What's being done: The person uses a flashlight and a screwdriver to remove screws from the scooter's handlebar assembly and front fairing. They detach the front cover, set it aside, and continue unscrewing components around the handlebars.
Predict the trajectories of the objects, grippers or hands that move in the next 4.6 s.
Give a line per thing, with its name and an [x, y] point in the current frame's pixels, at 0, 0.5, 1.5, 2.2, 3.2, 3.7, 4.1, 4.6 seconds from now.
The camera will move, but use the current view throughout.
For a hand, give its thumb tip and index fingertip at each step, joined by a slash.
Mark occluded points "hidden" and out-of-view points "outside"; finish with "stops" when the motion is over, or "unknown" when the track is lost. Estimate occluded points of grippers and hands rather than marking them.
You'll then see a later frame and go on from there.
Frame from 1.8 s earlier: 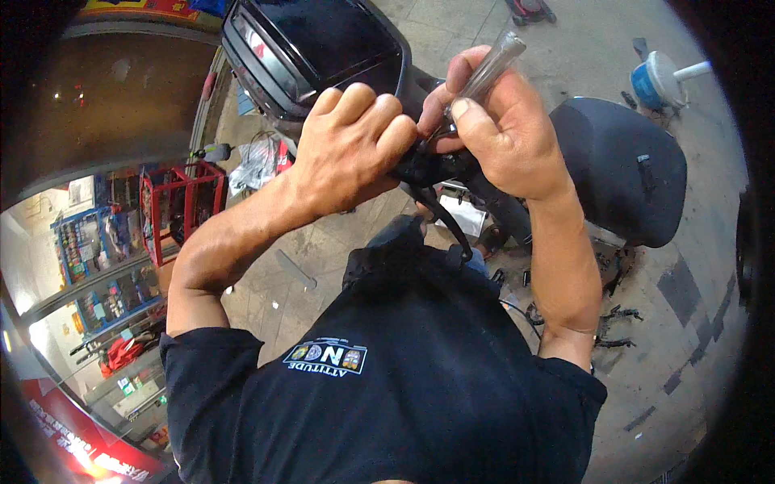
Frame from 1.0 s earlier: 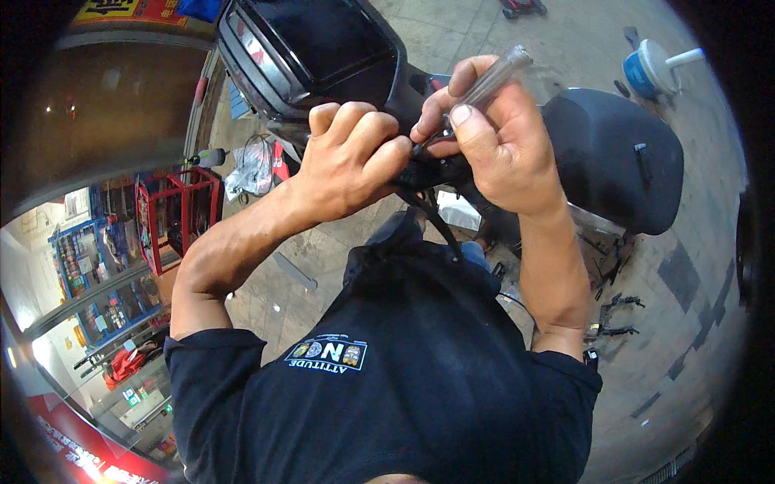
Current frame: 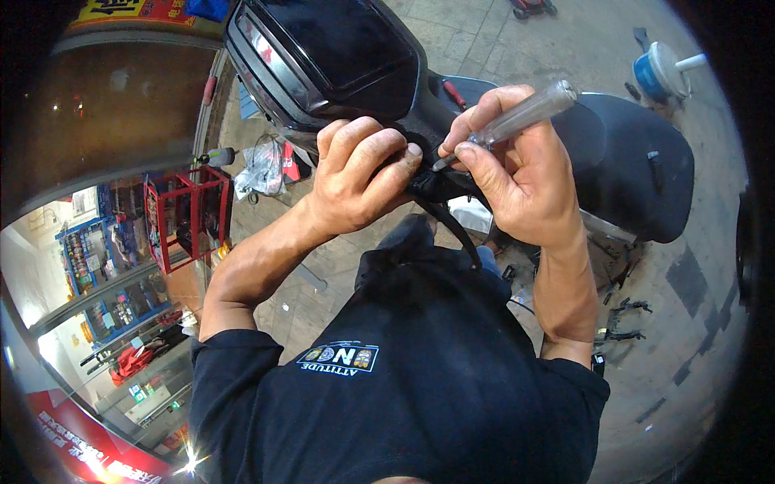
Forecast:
clear-handled screwdriver: [496, 131] [491, 204] [521, 109] [505, 101] [461, 73] [507, 84] [555, 85] [504, 73]
black scooter handlebar assembly with display: [332, 65] [334, 66] [334, 63] [338, 62] [332, 59] [331, 49] [338, 61] [338, 61]
left hand: [419, 186]/[417, 148] [414, 184]/[415, 160] [363, 167]/[369, 131] [386, 162]/[376, 125] [370, 155]/[365, 124] [392, 156]/[377, 128] [357, 177]/[325, 124] [232, 41]/outside
right hand: [466, 149]/[470, 113] [439, 192]/[434, 184] [523, 90]/[507, 83] [522, 77]/[501, 65] [445, 74]/[430, 69] [528, 68]/[501, 55] [593, 65]/[553, 49] [561, 54]/[503, 25]

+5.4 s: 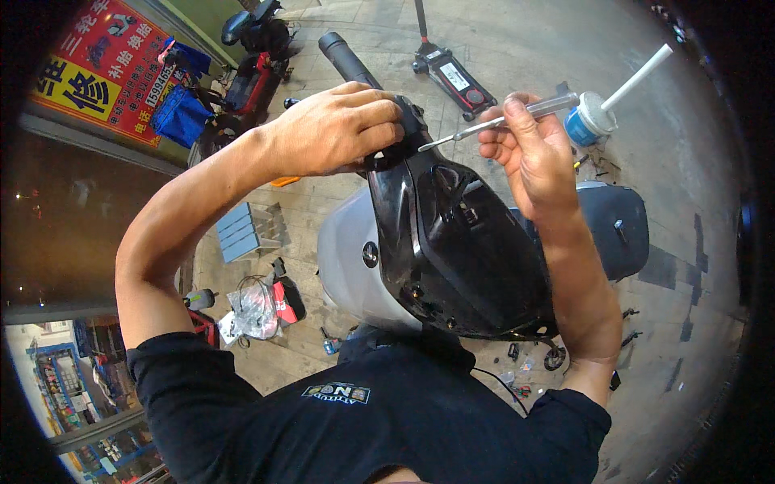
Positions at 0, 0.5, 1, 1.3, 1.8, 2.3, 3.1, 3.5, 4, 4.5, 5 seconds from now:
clear-handled screwdriver: [499, 121] [486, 132] [481, 132] [476, 136] [475, 137] [483, 144] [494, 158] [489, 169] [482, 171] stops
black scooter handlebar assembly with display: [454, 242] [449, 245] [451, 247] [448, 247] [447, 250] [446, 247] [461, 250] [465, 253] stops
left hand: [371, 157]/[398, 135] [358, 171]/[397, 140] [374, 163]/[394, 140] [385, 155]/[395, 139] [370, 161]/[395, 138] [361, 151]/[389, 131] [381, 155]/[393, 140] [391, 159]/[394, 145] [392, 159]/[398, 147] [400, 157]/[402, 146] [400, 162]/[402, 149]
right hand: [513, 104]/[502, 101] [490, 117]/[488, 115] [476, 116]/[477, 118] [481, 113]/[477, 117] [480, 119]/[471, 122] [491, 128]/[471, 129] [536, 159]/[514, 149] [514, 179]/[489, 163] [504, 178]/[482, 169] stops

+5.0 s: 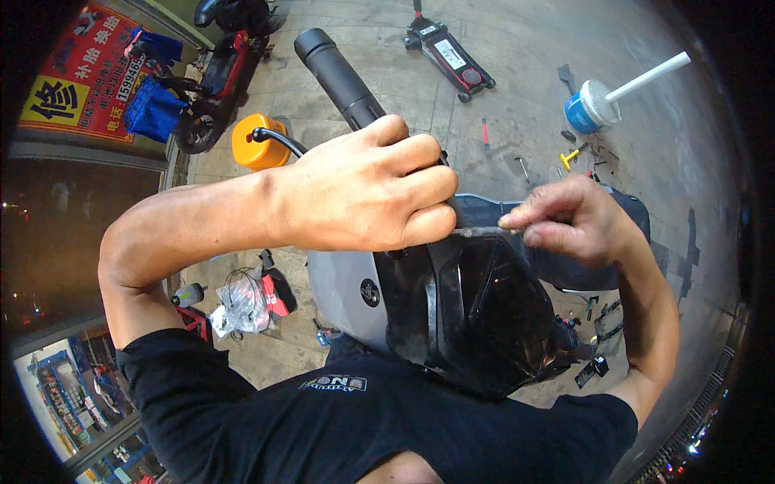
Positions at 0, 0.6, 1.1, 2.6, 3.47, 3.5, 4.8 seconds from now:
clear-handled screwdriver: [506, 230] [508, 237] [505, 244] [506, 227] [516, 206] [515, 204] [549, 203]
black scooter handlebar assembly with display: [472, 305] [474, 302] [473, 302] [472, 299] [471, 297] [470, 296] [457, 303]
left hand: [411, 220]/[417, 211] [409, 221]/[411, 210] [407, 221]/[412, 213] [405, 228]/[407, 220] [376, 212]/[405, 174] [373, 208]/[400, 162] [372, 217]/[407, 205]
right hand: [529, 242]/[509, 227] [521, 246]/[501, 228] [540, 263]/[523, 244] [519, 230]/[495, 214] [551, 214]/[534, 197] [550, 213]/[532, 195] [567, 216]/[555, 196]

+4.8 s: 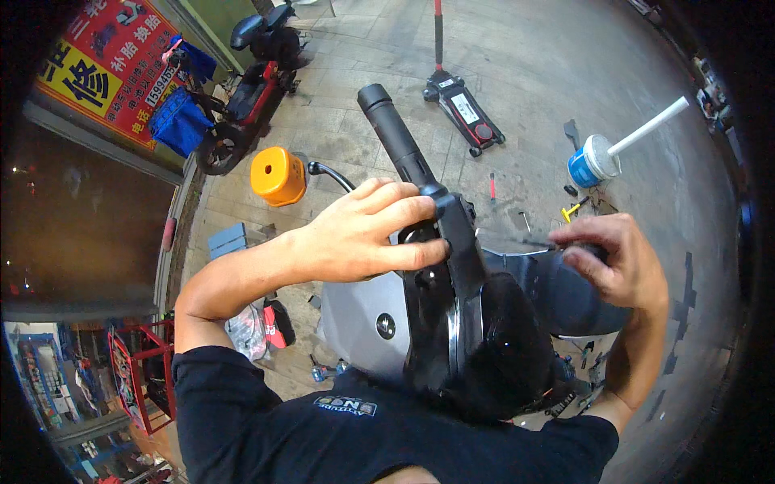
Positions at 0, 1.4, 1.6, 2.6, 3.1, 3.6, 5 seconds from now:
clear-handled screwdriver: [552, 246] [486, 398] [485, 404] [484, 244] [463, 127] [542, 198] [461, 293]
black scooter handlebar assembly with display: [475, 327] [484, 344] [488, 344] [472, 337] [470, 340] [473, 345] [466, 351]
left hand: [406, 251]/[440, 242] [443, 289]/[441, 256] [435, 293]/[449, 260] [444, 224]/[409, 182] [434, 231]/[404, 189] [450, 272]/[400, 212] [445, 276]/[406, 218]
right hand: [566, 256]/[557, 240] [486, 404]/[503, 396] [486, 405]/[505, 400] [466, 137]/[487, 106] [455, 156]/[470, 130] [517, 230]/[546, 189] [472, 295]/[478, 287]

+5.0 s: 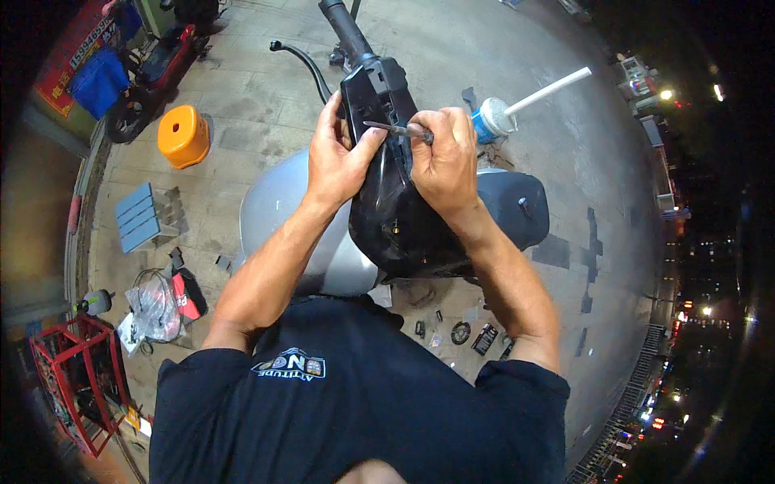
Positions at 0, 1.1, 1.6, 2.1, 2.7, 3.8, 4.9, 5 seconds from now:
clear-handled screwdriver: [401, 129] [477, 201] [416, 232] [431, 241] [453, 210] [455, 175] [452, 178] [469, 166]
black scooter handlebar assembly with display: [406, 206] [416, 192] [422, 185] [418, 187] [413, 184] [420, 196] [420, 189] [421, 187]
left hand: [381, 130]/[344, 91] [391, 124]/[349, 96] [364, 156]/[374, 107] [331, 174]/[392, 135] [329, 169]/[390, 143] [352, 185]/[394, 155] [359, 196]/[393, 161] [358, 197]/[393, 162]
right hand: [410, 132]/[415, 121] [478, 200]/[479, 187] [423, 232]/[438, 218] [421, 244]/[440, 225] [472, 227]/[472, 212] [469, 176]/[470, 167] [469, 183]/[474, 181] [480, 165]/[482, 164]

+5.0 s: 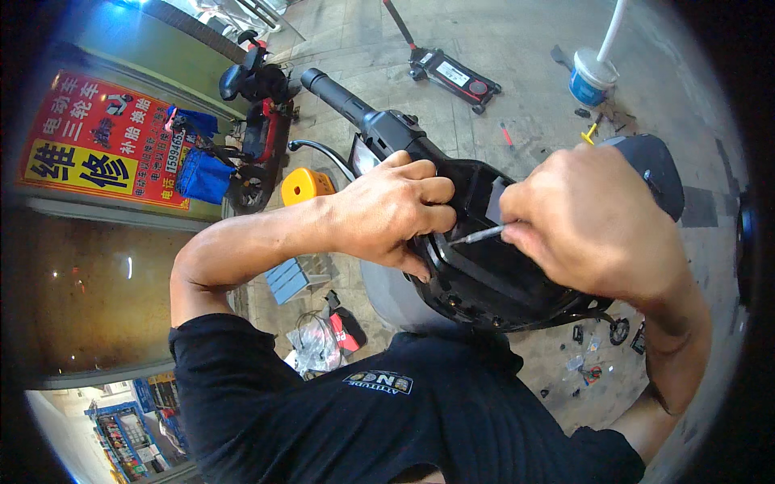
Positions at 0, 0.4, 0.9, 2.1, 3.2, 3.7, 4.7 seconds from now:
clear-handled screwdriver: [496, 231] [475, 240] [498, 224] [536, 256] [549, 249] [521, 202] [536, 221]
black scooter handlebar assembly with display: [480, 244] [470, 247] [474, 246] [482, 229] [482, 225] [473, 245] [469, 242]
left hand: [413, 274]/[438, 229] [416, 274]/[440, 229] [415, 275]/[431, 233] [434, 298]/[432, 244] [444, 302]/[455, 251] [445, 274]/[439, 224] [414, 288]/[435, 231]
right hand: [509, 227]/[519, 219] [497, 255]/[509, 241] [495, 225]/[482, 202] [516, 255]/[513, 241] [528, 249]/[545, 221] [508, 201]/[519, 178] [516, 226]/[525, 194]

